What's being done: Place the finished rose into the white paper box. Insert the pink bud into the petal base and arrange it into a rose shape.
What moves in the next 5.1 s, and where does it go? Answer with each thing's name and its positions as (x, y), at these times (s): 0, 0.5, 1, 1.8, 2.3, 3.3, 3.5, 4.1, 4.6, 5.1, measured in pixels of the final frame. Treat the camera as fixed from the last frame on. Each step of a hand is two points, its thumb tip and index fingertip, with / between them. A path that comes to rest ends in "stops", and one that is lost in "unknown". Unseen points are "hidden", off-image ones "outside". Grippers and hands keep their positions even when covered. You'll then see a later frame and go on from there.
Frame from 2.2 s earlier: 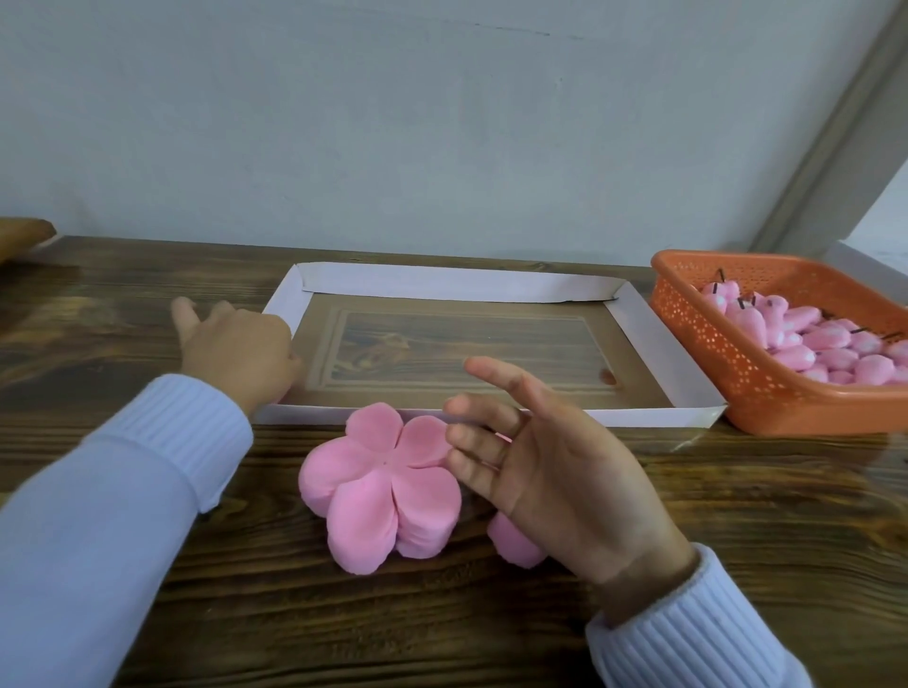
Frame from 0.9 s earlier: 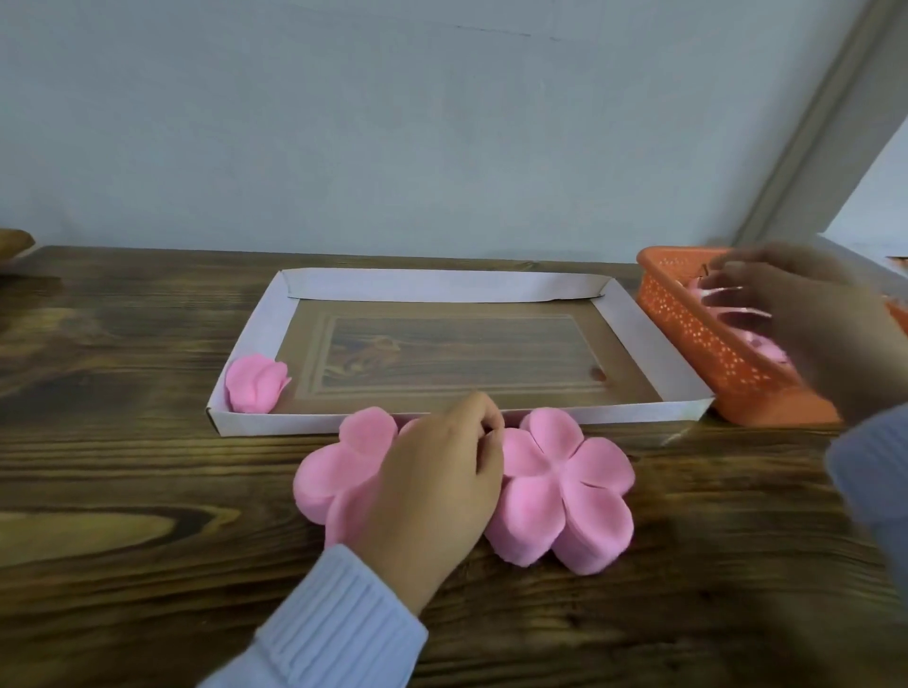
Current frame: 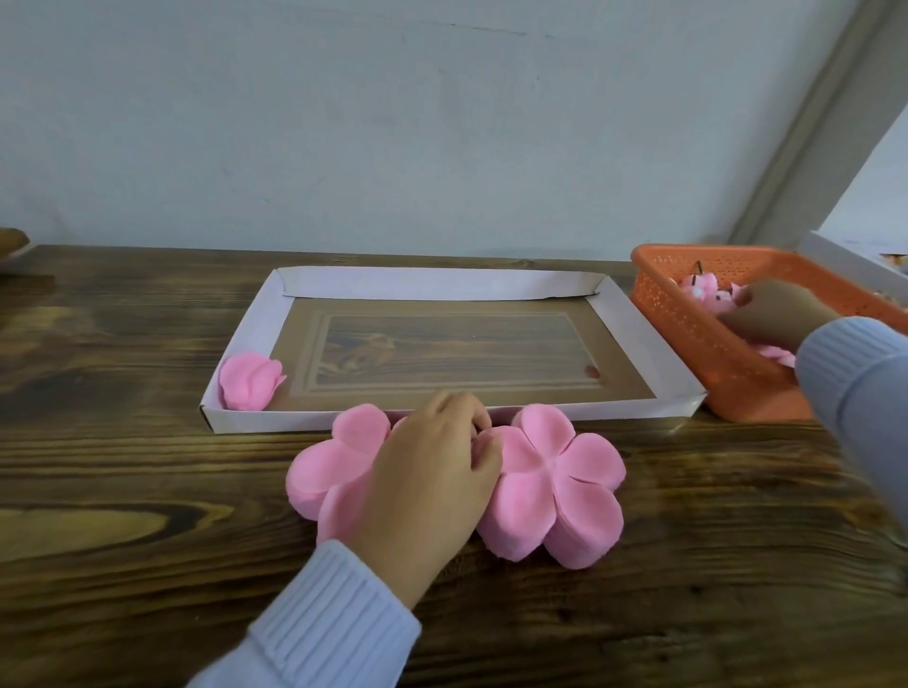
pink bud with stem: hidden (731, 231) (573, 372) (610, 378) (572, 395) (524, 400) (517, 407) (478, 414) (490, 424) (464, 404)
pink five-petal layer: (549, 467) (549, 467) (549, 465) (504, 399) (503, 395) (510, 406) (505, 416) (514, 435) (519, 447) (508, 432)
left hand: (493, 432)/(493, 432) (490, 441)/(498, 435) (501, 430)/(501, 435) (441, 368)/(450, 405) (444, 383)/(454, 413) (481, 409)/(521, 386) (485, 371)/(545, 379) (525, 421)/(544, 404) (533, 434)/(543, 410) (505, 407)/(519, 395)
right hand: (716, 303)/(732, 331) (722, 219)/(718, 233) (566, 355)/(556, 365) (588, 372)/(587, 366) (541, 393)/(546, 374) (522, 407)/(515, 380) (514, 414)/(516, 394) (543, 401)/(504, 393) (532, 405)/(540, 389) (531, 404)/(533, 383)

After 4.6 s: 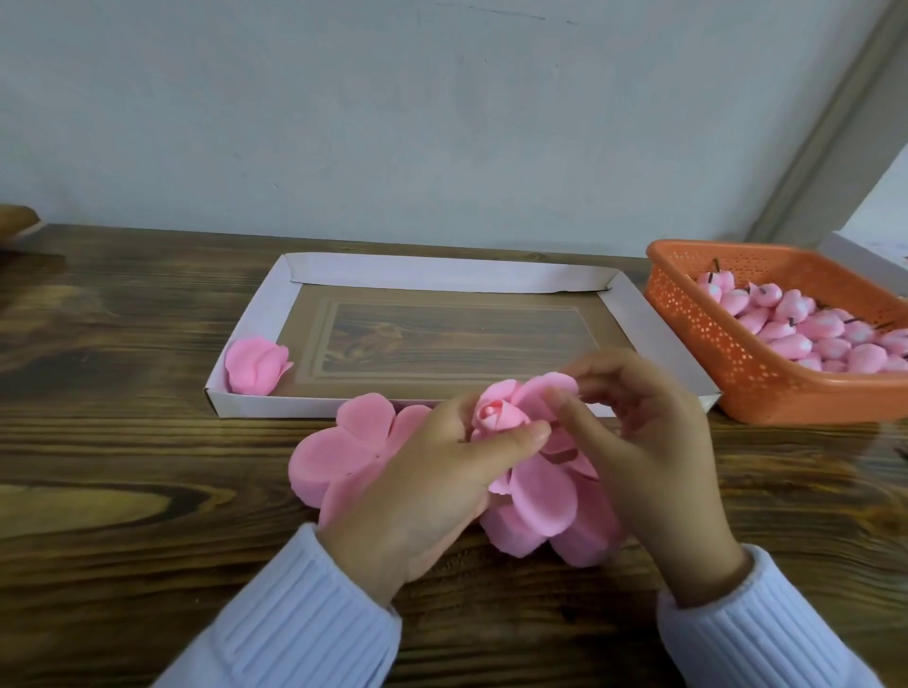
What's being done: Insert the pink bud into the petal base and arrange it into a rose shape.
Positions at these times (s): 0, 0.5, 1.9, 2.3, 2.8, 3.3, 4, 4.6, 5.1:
pink bud with stem: (499, 417) (473, 396) (516, 447) (530, 433) (508, 434) (523, 413) (518, 435) (514, 434) (505, 426)
pink five-petal layer: (528, 441) (517, 425) (532, 441) (545, 449) (540, 462) (553, 440) (554, 459) (548, 445) (529, 420)
left hand: (543, 428)/(554, 404) (515, 400)/(530, 388) (551, 422)/(579, 436) (563, 468)/(597, 424) (533, 492)/(590, 440) (550, 465)/(601, 426) (579, 470)/(581, 388) (562, 456)/(586, 432) (565, 423)/(574, 373)
right hand: (543, 398)/(553, 382) (542, 398)/(544, 377) (530, 407)/(562, 351) (536, 402)/(565, 352) (509, 435)/(531, 375) (523, 425)/(533, 380) (539, 439)/(526, 386) (545, 413)/(557, 391) (561, 391)/(532, 408)

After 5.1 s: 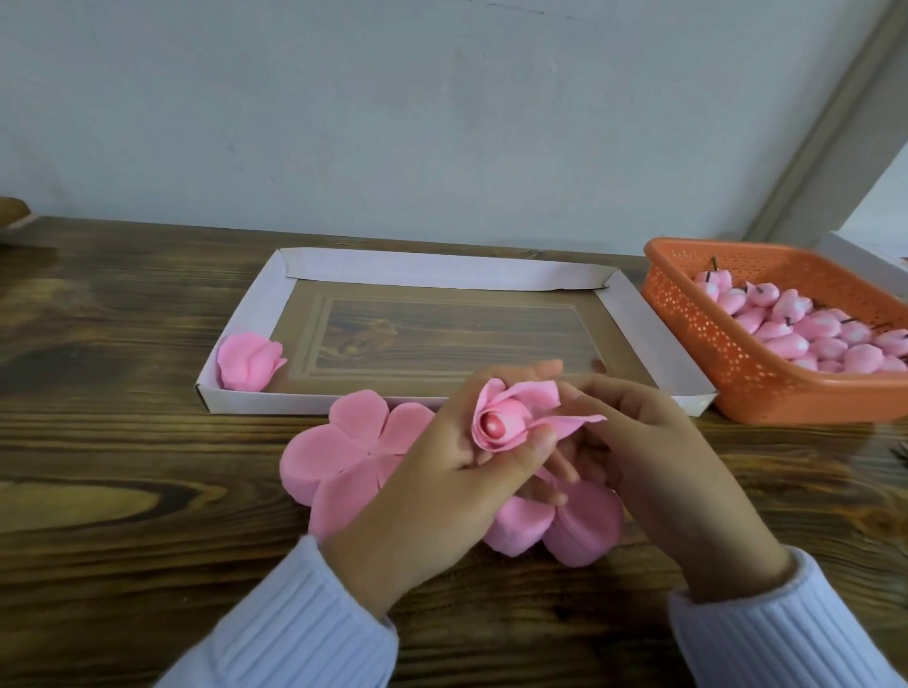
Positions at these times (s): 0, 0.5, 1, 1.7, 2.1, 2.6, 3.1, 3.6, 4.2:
pink bud with stem: (499, 424) (503, 425) (491, 410) (532, 444) (525, 425) (517, 419) (457, 383) (509, 408) (526, 424)
pink five-petal layer: (524, 418) (531, 419) (533, 407) (566, 439) (557, 429) (548, 422) (493, 394) (525, 398) (544, 417)
left hand: (559, 422)/(569, 372) (566, 427)/(569, 365) (542, 415)/(576, 390) (557, 491)/(587, 427) (569, 448)/(591, 427) (567, 430)/(571, 397) (496, 386)/(506, 386) (555, 418)/(551, 400) (570, 449)/(567, 421)
right hand: (556, 389)/(527, 406) (542, 424)/(522, 406) (553, 394)/(563, 391) (536, 405)/(578, 380) (555, 401)/(565, 389) (562, 392)/(563, 374) (517, 429)/(525, 430) (546, 396)/(533, 415) (599, 377)/(571, 382)

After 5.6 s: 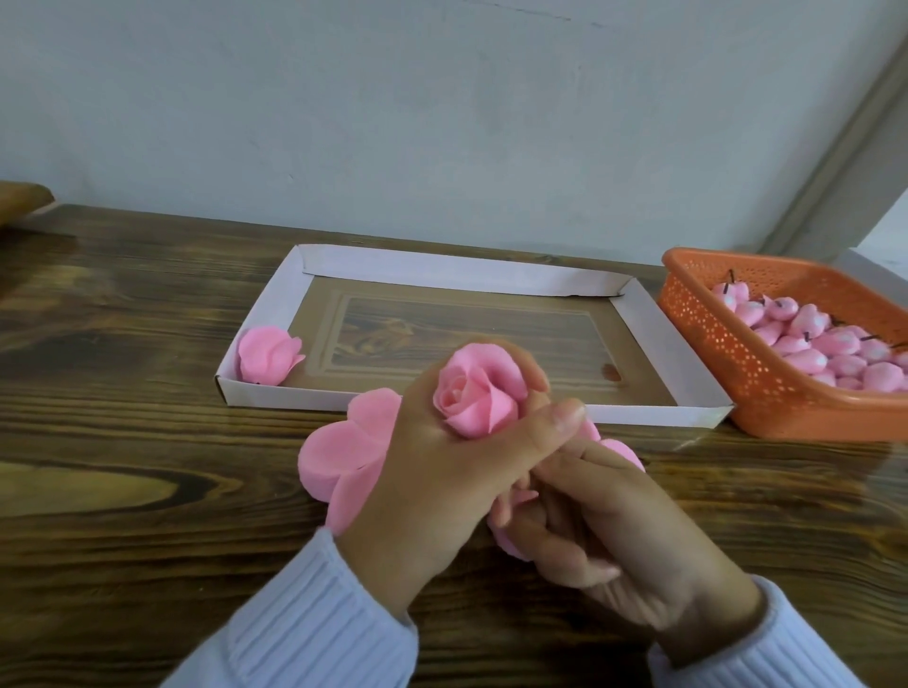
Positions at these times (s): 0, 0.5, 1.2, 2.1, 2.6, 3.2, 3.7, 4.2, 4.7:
pink bud with stem: (465, 393) (501, 405) (489, 410) (481, 429) (494, 440) (467, 413) (480, 411) (563, 373) (565, 375)
pink five-petal layer: (481, 390) (510, 402) (493, 408) (486, 429) (498, 441) (474, 415) (489, 420) (563, 381) (565, 382)
left hand: (574, 412)/(544, 407) (594, 429)/(591, 401) (588, 422)/(555, 433) (593, 428)/(569, 472) (600, 436)/(586, 494) (581, 379)/(557, 460) (552, 372)/(596, 413) (323, 438)/(314, 430) (330, 452)/(336, 443)
right hand: (519, 443)/(504, 478) (513, 408)/(476, 433) (522, 441)/(465, 424) (501, 431)/(453, 450) (514, 426)/(443, 448) (488, 454)/(473, 408) (489, 448)/(495, 376) (564, 402)/(564, 354) (562, 402)/(564, 353)

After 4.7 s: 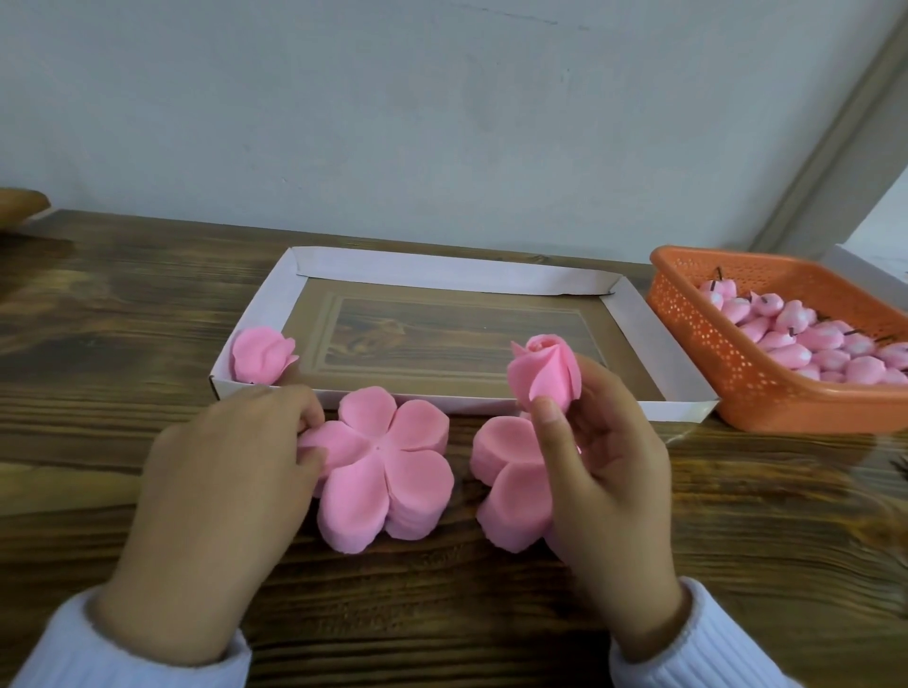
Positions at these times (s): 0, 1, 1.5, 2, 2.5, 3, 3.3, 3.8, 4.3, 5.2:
pink bud with stem: (545, 369) (539, 370) (541, 370) (596, 356) (573, 362) (589, 360) (567, 361) (560, 366) (555, 370) (519, 380)
pink five-petal layer: (545, 376) (539, 377) (541, 376) (596, 362) (572, 368) (589, 364) (567, 367) (560, 372) (554, 376) (521, 386)
pink five-petal layer: (376, 448) (378, 447) (377, 445) (457, 368) (514, 408) (523, 401) (515, 421) (510, 434) (514, 441) (522, 452)
left hand: (321, 448)/(326, 439) (314, 462)/(321, 454) (325, 423)/(315, 444) (421, 323)/(456, 345) (448, 356)/(489, 372) (489, 385)/(534, 383) (500, 428)/(536, 377) (488, 385)/(513, 378) (470, 386)/(495, 380) (509, 426)/(554, 388)
right hand: (542, 395)/(544, 348) (535, 397)/(530, 357) (533, 398)/(534, 358) (577, 378)/(574, 359) (551, 385)/(546, 346) (571, 381)/(570, 332) (550, 373)/(561, 358) (545, 395)/(541, 360) (539, 405)/(533, 374) (507, 407)/(515, 381)

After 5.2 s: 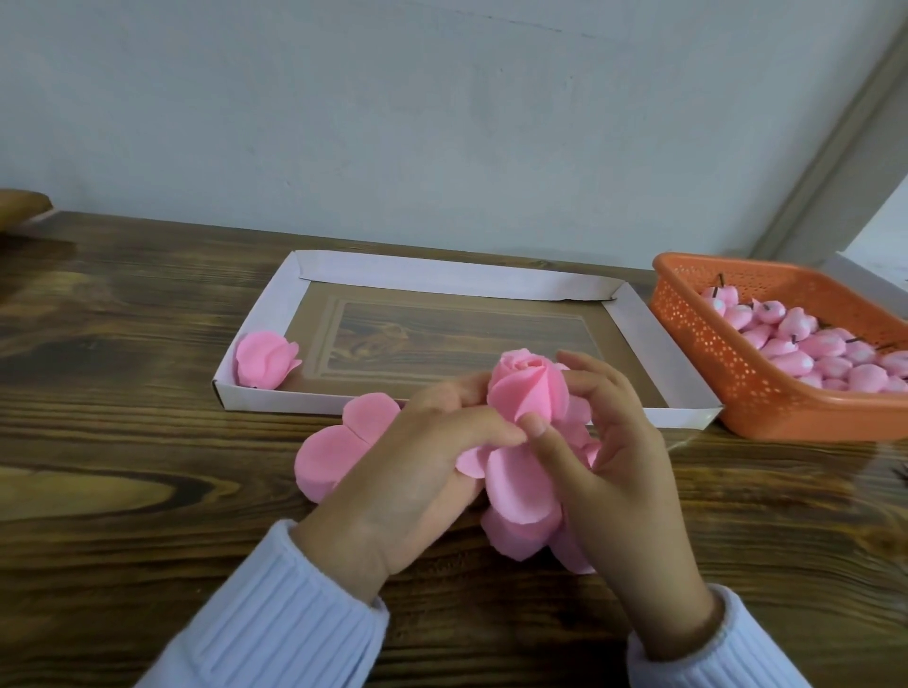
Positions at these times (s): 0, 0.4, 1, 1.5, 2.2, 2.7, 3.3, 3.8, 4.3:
pink bud with stem: (526, 387) (498, 397) (499, 400) (494, 397) (503, 408) (516, 424) (525, 431) (454, 381) (468, 385)
pink five-petal layer: (528, 393) (501, 401) (502, 405) (499, 401) (510, 411) (523, 427) (529, 435) (459, 385) (472, 388)
pink five-petal layer: (528, 460) (528, 468) (521, 466) (526, 454) (541, 449) (548, 452) (546, 460) (505, 436) (520, 439)
left hand: (516, 433)/(560, 395) (548, 429)/(558, 405) (556, 435)/(566, 389) (545, 409)/(542, 366) (572, 428)/(556, 365) (581, 452)/(571, 395) (580, 466)/(575, 430) (518, 384)/(533, 370) (526, 382)/(565, 358)
right hand: (515, 414)/(522, 388) (503, 439)/(504, 389) (501, 429)/(486, 394) (542, 409)/(541, 384) (540, 414)/(555, 396) (547, 411)/(543, 394) (539, 412)/(552, 399) (542, 403)/(522, 390) (541, 406)/(505, 402)

